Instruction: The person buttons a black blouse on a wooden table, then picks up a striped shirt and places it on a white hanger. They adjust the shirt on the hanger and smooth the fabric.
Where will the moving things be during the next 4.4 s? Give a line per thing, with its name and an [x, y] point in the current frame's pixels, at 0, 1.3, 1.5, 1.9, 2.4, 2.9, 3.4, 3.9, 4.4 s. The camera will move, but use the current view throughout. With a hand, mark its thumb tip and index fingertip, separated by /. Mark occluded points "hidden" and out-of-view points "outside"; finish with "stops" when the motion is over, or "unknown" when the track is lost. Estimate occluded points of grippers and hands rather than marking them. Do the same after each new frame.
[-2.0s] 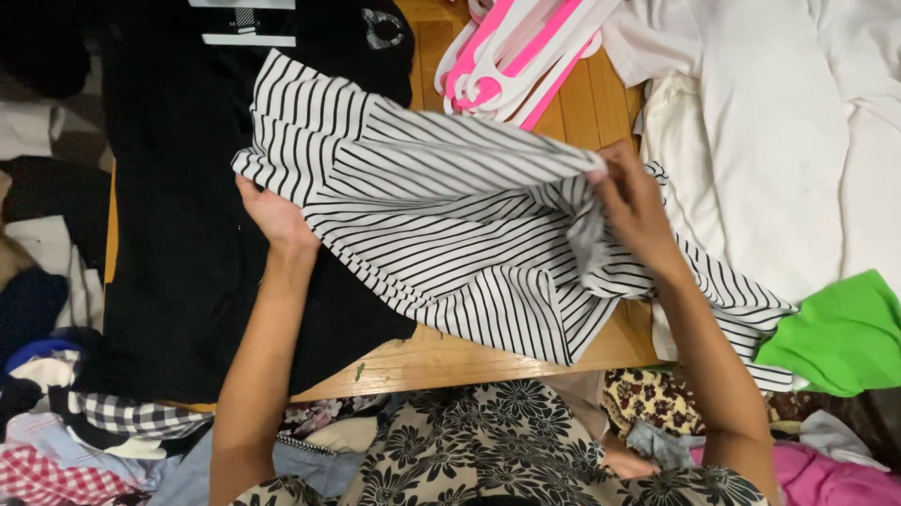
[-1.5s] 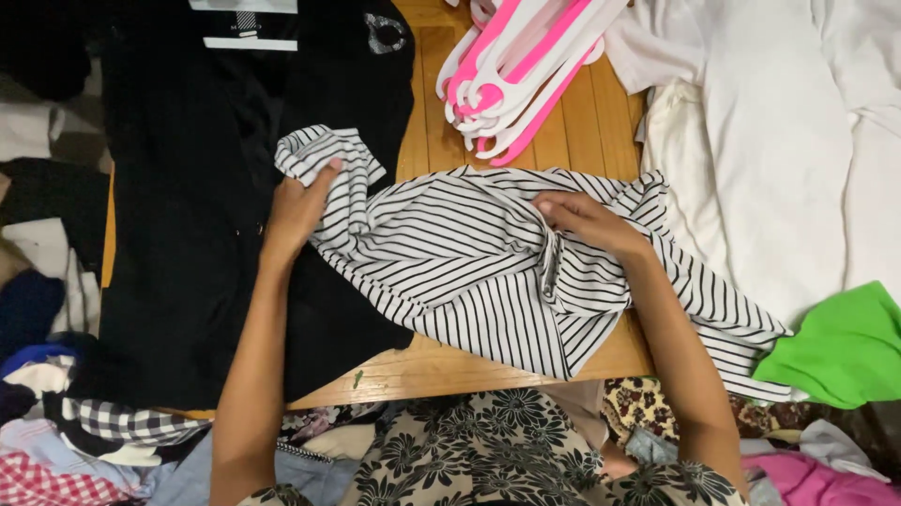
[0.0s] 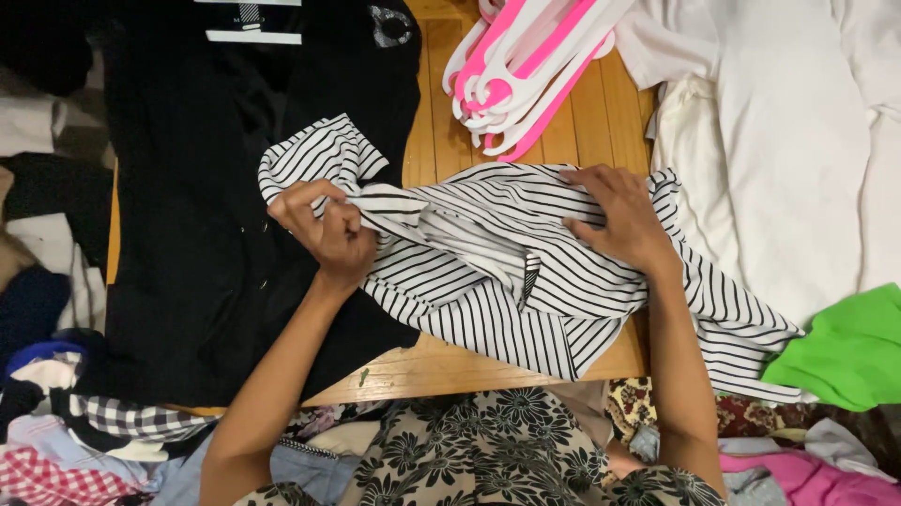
black-and-white striped shirt: [507, 260] [492, 284] [481, 296] [507, 293] [583, 307] [596, 278] [520, 231] [503, 233] [380, 230]
left hand: [335, 200]/[346, 231] [462, 279]/[476, 239] [463, 302]/[477, 276] [448, 305]/[470, 228] [462, 362]/[515, 320] [426, 359]/[481, 318] [407, 229]/[409, 197] [379, 233]/[374, 187] [219, 246]/[193, 188]
right hand: [572, 226]/[565, 182] [545, 219]/[508, 151] [460, 239]/[434, 192] [532, 246]/[507, 228] [705, 212]/[694, 203] [791, 155]/[797, 146] [664, 160]/[665, 159] [670, 180]/[667, 168] [514, 144]/[507, 109]

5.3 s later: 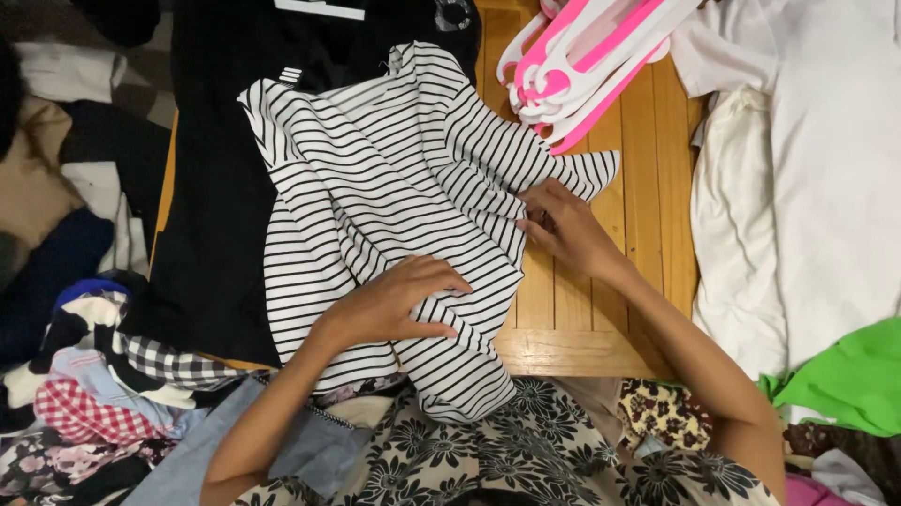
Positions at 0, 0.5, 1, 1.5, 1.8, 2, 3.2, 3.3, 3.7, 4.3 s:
black-and-white striped shirt: [401, 211] [449, 185] [441, 186] [439, 179] [451, 172] [453, 172] [440, 164] [439, 166] [448, 165] [447, 172]
left hand: [457, 341]/[466, 302] [330, 199]/[345, 203] [398, 231]/[390, 225] [442, 276]/[444, 265] [446, 225]/[442, 229] [450, 183]/[448, 196] [484, 236]/[486, 227] [470, 235]/[482, 217] [399, 188]/[423, 182] [412, 195]/[459, 179]
right hand: [522, 223]/[522, 206] [627, 137]/[629, 120] [627, 176]/[641, 157] [639, 226]/[630, 197] [675, 167]/[686, 149] [672, 146]/[691, 134] [565, 215]/[561, 218] [583, 204]/[579, 200] [576, 224]/[601, 178] [574, 203]/[608, 206]

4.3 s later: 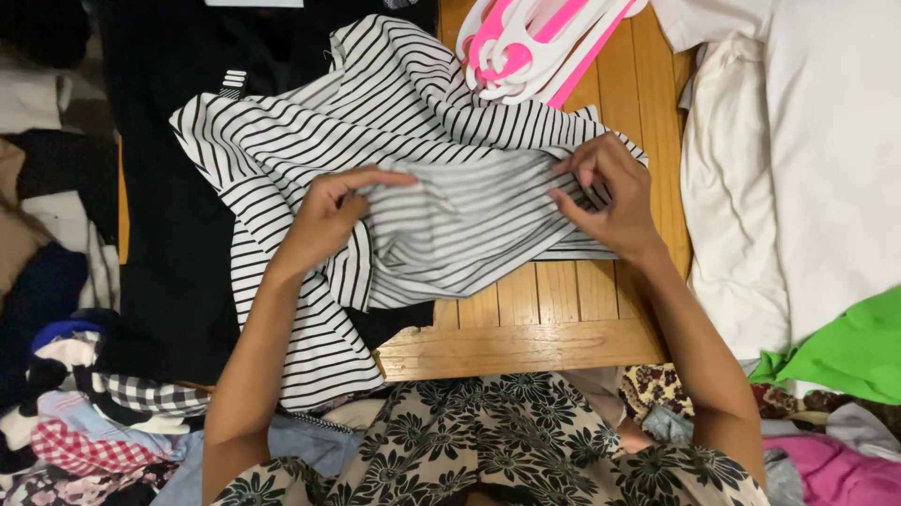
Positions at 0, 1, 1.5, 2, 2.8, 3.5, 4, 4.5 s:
black-and-white striped shirt: [401, 176] [410, 188] [411, 184] [412, 183] [407, 178] [400, 177] [406, 191] [413, 202]
white plastic hanger: hidden hidden hidden [569, 8] [544, 125] [512, 277] [510, 275] [425, 378]
left hand: [367, 204]/[414, 183] [359, 170]/[345, 147] [404, 245]/[434, 209] [415, 249]/[434, 211] [415, 245]/[432, 205] [362, 163]/[359, 157] [470, 215]/[479, 202] [506, 352]/[550, 328]
right hand: [545, 192]/[583, 192] [547, 263]/[527, 258] outside outside unknown

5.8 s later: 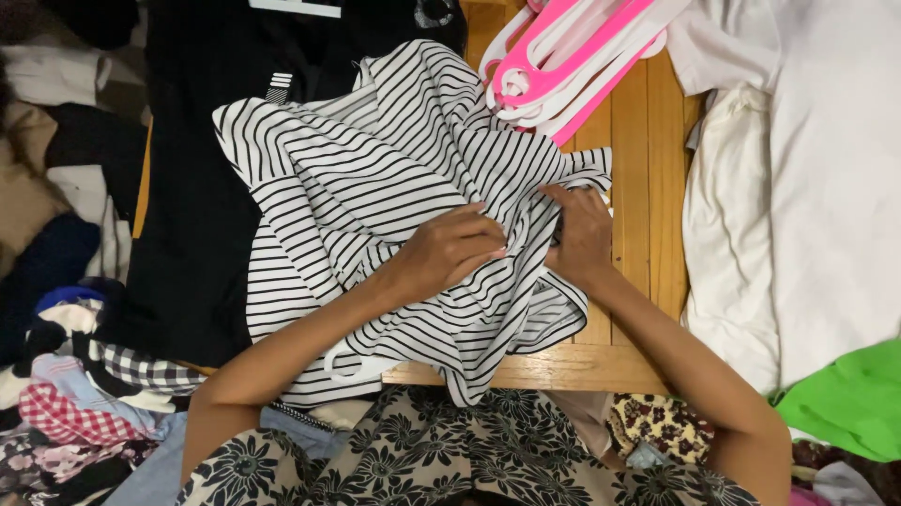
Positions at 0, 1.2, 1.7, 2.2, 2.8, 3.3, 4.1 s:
black-and-white striped shirt: [415, 211] [418, 231] [420, 243] [431, 271] [419, 249] [449, 265] [522, 259]
white plastic hanger: [352, 363] [356, 355] [445, 185] [608, 202] [453, 208] [508, 158] [600, 161]
stack of pink and white hangers: [574, 59] [574, 59] [574, 59] [574, 59] [574, 59] [574, 59] [592, 64]
left hand: [504, 257]/[504, 255] [456, 203]/[471, 199] [489, 294]/[510, 292] [462, 219]/[482, 209] [507, 308]/[510, 306] [404, 155]/[383, 134] [502, 130]/[481, 101]
right hand: [521, 230]/[542, 188] [538, 218]/[529, 201] [543, 213]/[545, 196] [547, 214]/[548, 202] [536, 219]/[531, 201] [597, 212]/[596, 204] [705, 222]/[699, 213]

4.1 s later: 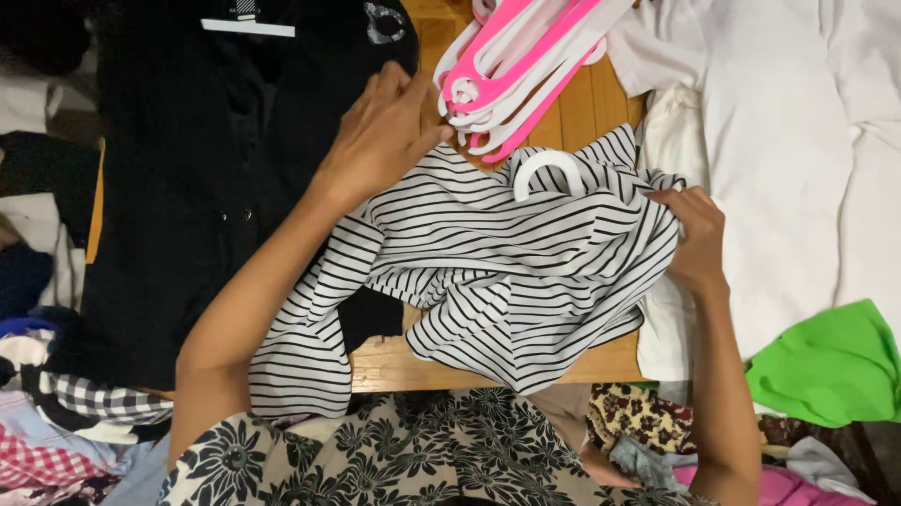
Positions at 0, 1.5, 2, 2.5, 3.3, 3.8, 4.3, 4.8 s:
black-and-white striped shirt: [486, 260] [487, 237] [498, 207] [497, 202] [483, 209] [480, 213] [481, 211] [486, 199]
white plastic hanger: [552, 162] [532, 137] [539, 92] [553, 84] [537, 100] [534, 100] [534, 100] [538, 81]
stack of pink and white hangers: [524, 67] [531, 36] [529, 37] [529, 37] [532, 30] [555, 22] [564, 15] [541, 30]
left hand: [451, 135]/[428, 108] [483, 134]/[480, 79] [443, 193]/[436, 188] [384, 167]/[383, 176] [457, 120]/[428, 32] [462, 99]/[461, 30] [468, 93]/[464, 9] [424, 122]/[415, 97]
right hand: [652, 213]/[646, 204] [618, 204]/[617, 191] [604, 173]/[614, 165] [606, 174]/[623, 161] [619, 187]/[617, 164] [618, 186]/[615, 164] [619, 185]/[615, 163] [599, 169]/[613, 156]

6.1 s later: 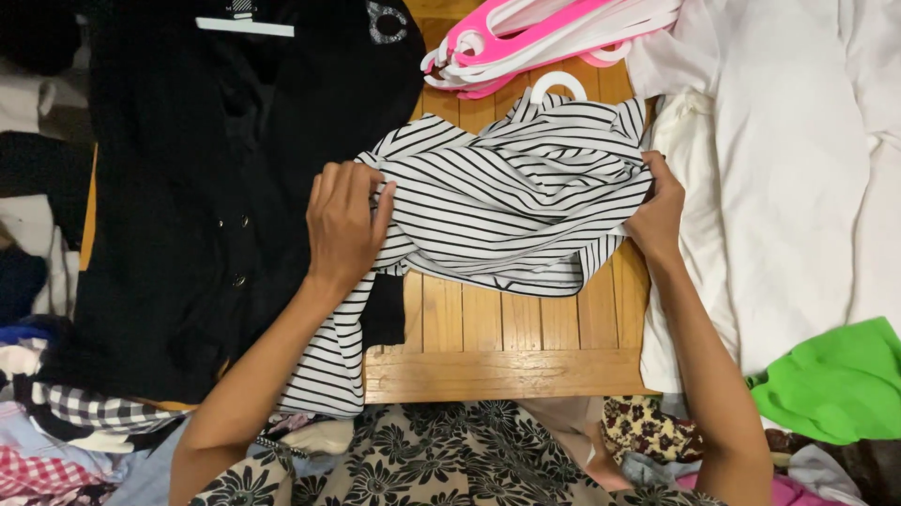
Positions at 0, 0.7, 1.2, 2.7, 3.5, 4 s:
black-and-white striped shirt: [486, 211] [486, 205] [481, 211] [475, 223] stops
white plastic hanger: [559, 82] [560, 77] [552, 83] [536, 93] [537, 91] [579, 71]
left hand: [394, 184]/[380, 186] [398, 195]/[381, 211] [421, 245]/[409, 265] [418, 214]/[436, 207] [423, 226]/[447, 213] [498, 335]/[511, 329]

